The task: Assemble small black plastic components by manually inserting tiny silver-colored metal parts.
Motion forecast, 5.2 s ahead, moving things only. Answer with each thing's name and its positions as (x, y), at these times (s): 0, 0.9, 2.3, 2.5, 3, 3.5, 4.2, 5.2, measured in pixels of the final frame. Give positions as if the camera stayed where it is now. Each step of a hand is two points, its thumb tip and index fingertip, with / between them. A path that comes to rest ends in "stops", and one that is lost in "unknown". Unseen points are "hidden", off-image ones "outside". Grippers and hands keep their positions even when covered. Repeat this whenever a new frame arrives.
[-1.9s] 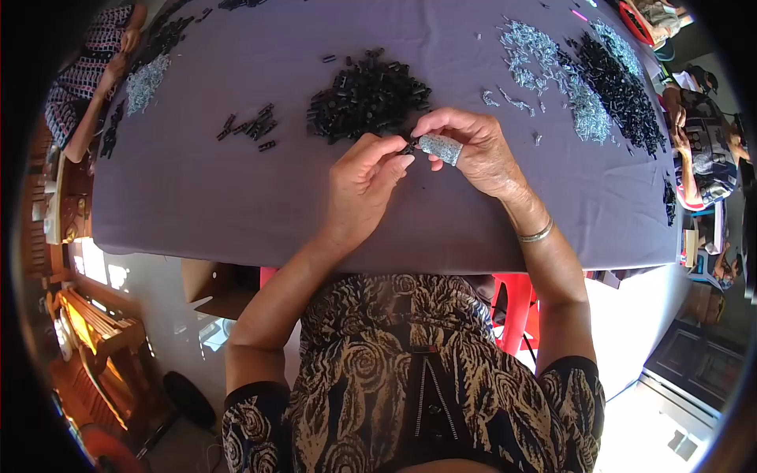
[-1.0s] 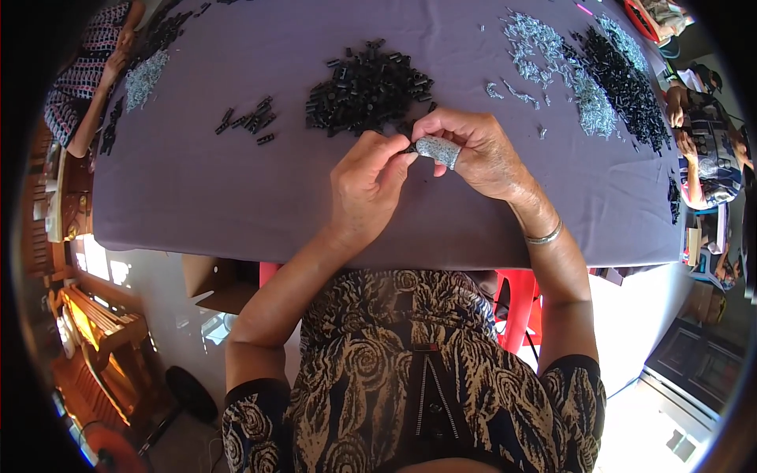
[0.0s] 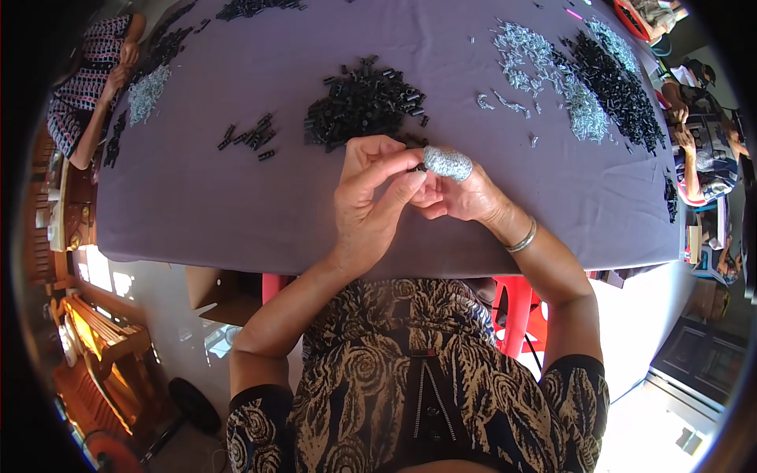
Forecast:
small black plastic component: (419, 168) hidden (266, 137) stops
left hand: (421, 180)/(422, 158) (455, 167)/(449, 144) (332, 162)/(324, 133) (362, 152)/(366, 131) (390, 153)/(398, 137) (369, 165)/(375, 146) (356, 171)/(358, 152) (399, 151)/(405, 139)
right hand: (428, 149)/(426, 184) (438, 150)/(424, 180) (446, 112)/(461, 122) (447, 111)/(465, 123) (423, 147)/(419, 132) (451, 134)/(438, 124) (435, 136)/(432, 131) (458, 106)/(457, 105)

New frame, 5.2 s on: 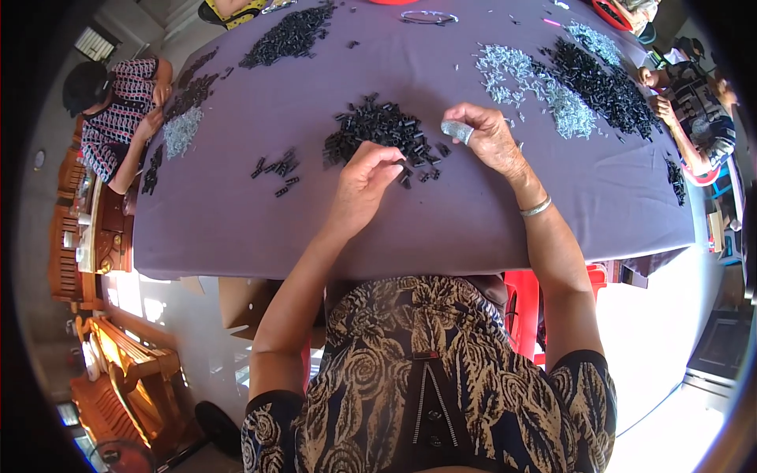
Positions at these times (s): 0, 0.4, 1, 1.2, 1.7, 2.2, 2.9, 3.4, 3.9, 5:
small black plastic component: (400, 162) (398, 143) (399, 152) (400, 155) (401, 163) (399, 174) (398, 179) stops
left hand: (399, 169)/(402, 158) (399, 152)/(398, 139) (401, 145)/(401, 145) (397, 152)/(398, 145) (399, 172)/(398, 153) (397, 181)/(401, 169) (394, 186)/(395, 175) stops
right hand: (446, 126)/(445, 125) (415, 166)/(423, 144) (413, 161)/(415, 148) (408, 162)/(411, 153) (406, 169)/(411, 158) (467, 118)/(467, 113) (488, 109)/(490, 105) (482, 126)/(479, 121) (487, 123)/(477, 118) (480, 112)/(477, 110)

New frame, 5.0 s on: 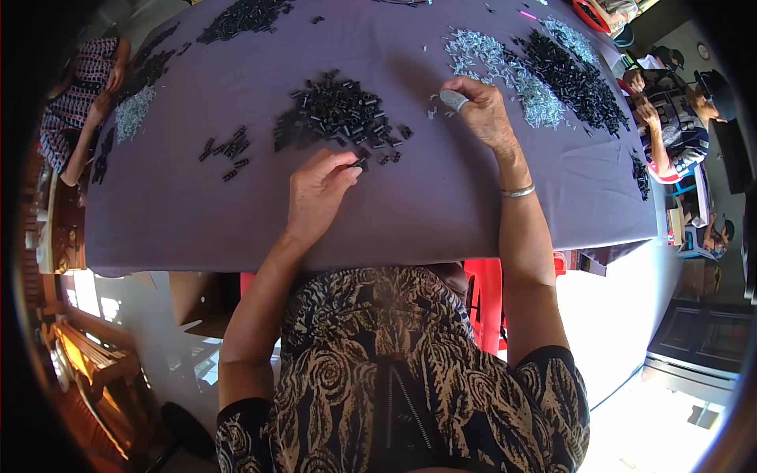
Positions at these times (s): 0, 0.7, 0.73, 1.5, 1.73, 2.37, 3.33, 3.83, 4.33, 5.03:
small black plastic component: (357, 164) (356, 161) (358, 160) (348, 156) (337, 149) (327, 145) (347, 157) (350, 158) (352, 158) (353, 150)
tiny silver metal part: hidden (433, 100) (432, 100) (354, 149) hidden hidden hidden hidden hidden hidden
left hand: (357, 171)/(358, 159) (356, 169)/(356, 156) (357, 168)/(357, 156) (352, 162)/(353, 150) (341, 157)/(341, 142) (334, 152)/(333, 138) (353, 162)/(354, 150) (354, 163)/(356, 151) (356, 165)/(362, 156) (355, 159)/(355, 142)
right hand: (448, 96)/(444, 93) (442, 110)/(440, 101) (436, 109)/(435, 102) (363, 149)/(359, 143) (370, 133)/(362, 125) (383, 156)/(366, 153) (369, 148)/(370, 142) (366, 147)/(362, 145) (366, 154)/(363, 149) (381, 117)/(361, 146)

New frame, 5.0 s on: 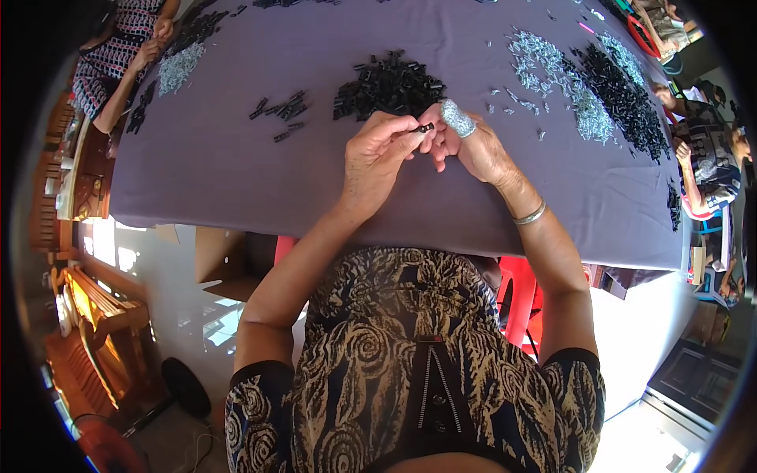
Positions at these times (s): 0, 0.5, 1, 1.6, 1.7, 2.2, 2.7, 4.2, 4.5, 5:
small black plastic component: (421, 129) (444, 128) (444, 124) (444, 119) (413, 118) (294, 140) (297, 133) stops
small black plastic component: hidden hidden hidden hidden hidden (389, 139) hidden (420, 148) (428, 154) (429, 154)
left hand: (417, 138)/(419, 122) (448, 136)/(449, 113) (474, 134)/(473, 127) (438, 127)/(440, 115) (410, 129)/(408, 116) (298, 143)/(294, 132) (398, 141)/(402, 128) (426, 154)/(429, 147) (432, 162)/(436, 152) (437, 163)/(436, 153)
right hand: (449, 102)/(423, 128) (453, 112)/(439, 141) (457, 123)/(442, 149) (454, 94)/(458, 135) (475, 83)/(475, 119) (458, 131)/(456, 127) (440, 144)/(445, 136) (510, 101)/(507, 94) (499, 113)/(493, 104) (482, 107)/(483, 102)

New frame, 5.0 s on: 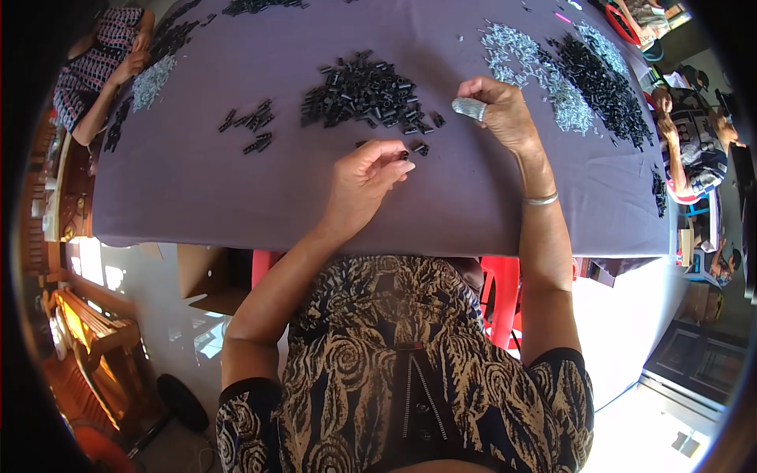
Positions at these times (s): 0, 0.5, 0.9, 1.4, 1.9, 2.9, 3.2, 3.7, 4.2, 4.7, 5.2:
small black plastic component: (402, 156) (397, 147) stops
small black plastic cap: hidden hidden hidden hidden hidden (412, 129) (403, 137) (404, 149) hidden hidden hidden
tiny silver metal part: (455, 98) (399, 139) (398, 140) hidden hidden hidden hidden hidden hidden hidden hidden
left hand: (409, 165)/(408, 154) (405, 158)/(404, 146) (402, 155)/(401, 144) (401, 155)/(401, 142) (369, 134)/(374, 118) (393, 151)/(395, 138) (396, 153)/(397, 140) stops
right hand: (455, 104)/(457, 98) (405, 139)/(402, 135) (406, 140)/(399, 135) (404, 140)/(400, 136) (438, 105)/(436, 100) (418, 124)/(413, 120) (409, 135)/(404, 131) (408, 150)/(409, 142) (408, 142)/(401, 132) (410, 140)/(403, 136) (404, 140)/(408, 150)

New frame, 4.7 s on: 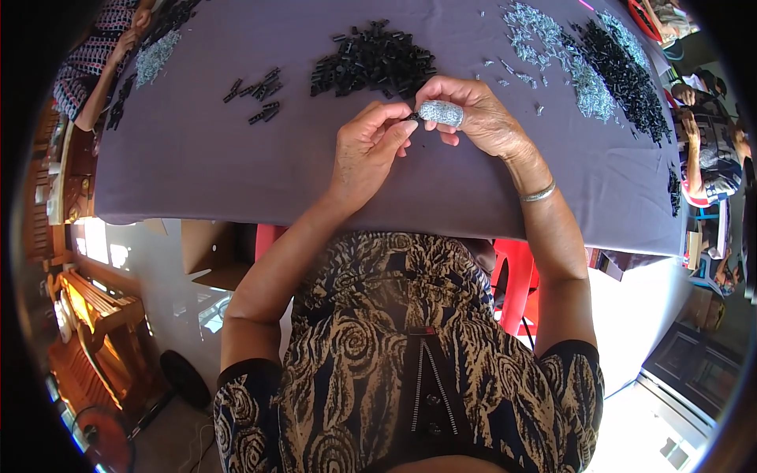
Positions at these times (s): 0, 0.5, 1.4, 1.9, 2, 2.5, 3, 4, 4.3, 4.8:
left hand: (412, 125)/(414, 117) (412, 127)/(413, 118) (410, 122)/(410, 103) (430, 133)/(433, 102) (440, 131)/(445, 101) (438, 110)/(442, 96) (436, 108)/(437, 98) (283, 80)/(281, 64) (317, 89)/(311, 53) (362, 101)/(362, 76)
right hand: (425, 112)/(418, 108) (419, 113)/(423, 123) (438, 80)/(411, 127) (426, 105)/(414, 139) (428, 102)/(417, 139) (437, 89)/(422, 119) (433, 89)/(427, 127) (449, 76)/(451, 87) (472, 60)/(472, 71) (488, 56)/(488, 60)

